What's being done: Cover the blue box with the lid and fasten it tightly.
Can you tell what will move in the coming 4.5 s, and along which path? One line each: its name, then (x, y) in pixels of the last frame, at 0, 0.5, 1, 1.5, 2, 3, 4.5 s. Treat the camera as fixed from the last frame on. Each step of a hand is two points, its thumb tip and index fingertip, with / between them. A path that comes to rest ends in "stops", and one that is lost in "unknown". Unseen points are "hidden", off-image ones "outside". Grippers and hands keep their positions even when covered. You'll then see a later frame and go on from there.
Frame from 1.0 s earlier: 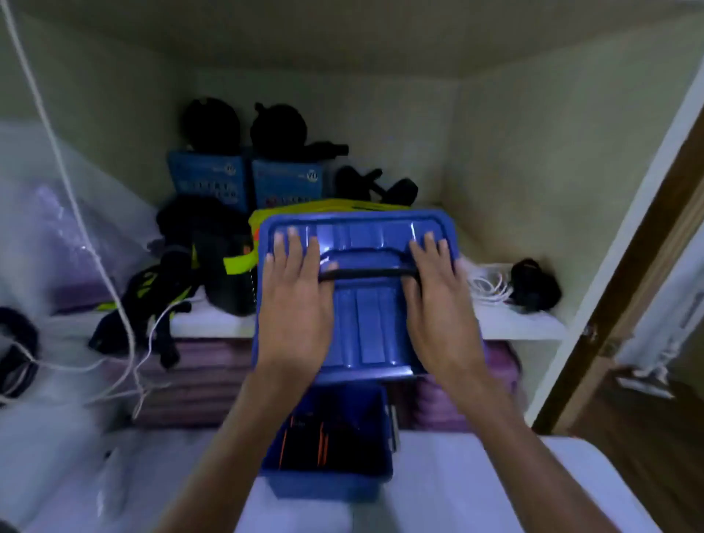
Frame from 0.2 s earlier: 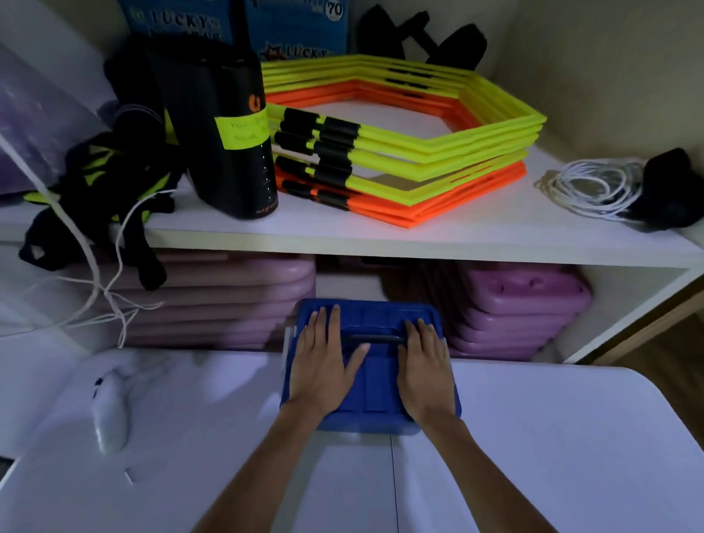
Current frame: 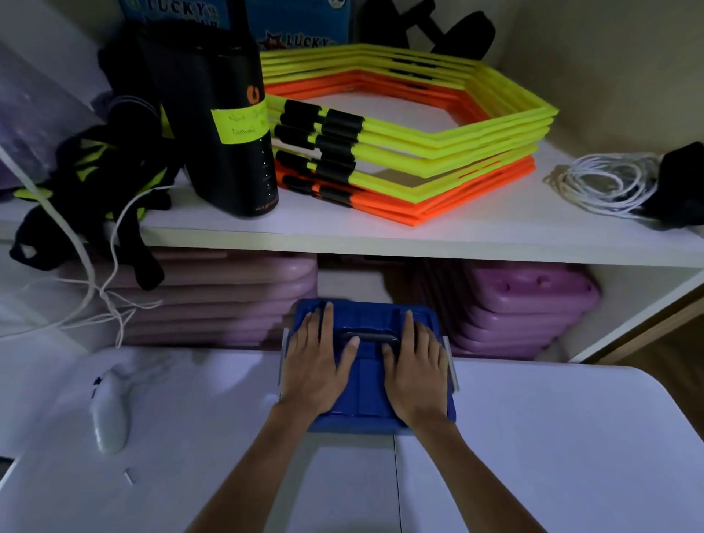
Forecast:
left hand: (354, 338)/(326, 302) (328, 334)/(301, 307) (324, 336)/(286, 311) (320, 366)/(328, 308) (290, 349)/(292, 339) (281, 352)/(287, 338) (377, 355)/(364, 322)
right hand: (389, 344)/(411, 319) (372, 351)/(394, 314) (373, 351)/(394, 315) (381, 350)/(394, 317) (382, 351)/(394, 316) (379, 353)/(391, 320) (410, 359)/(456, 334)

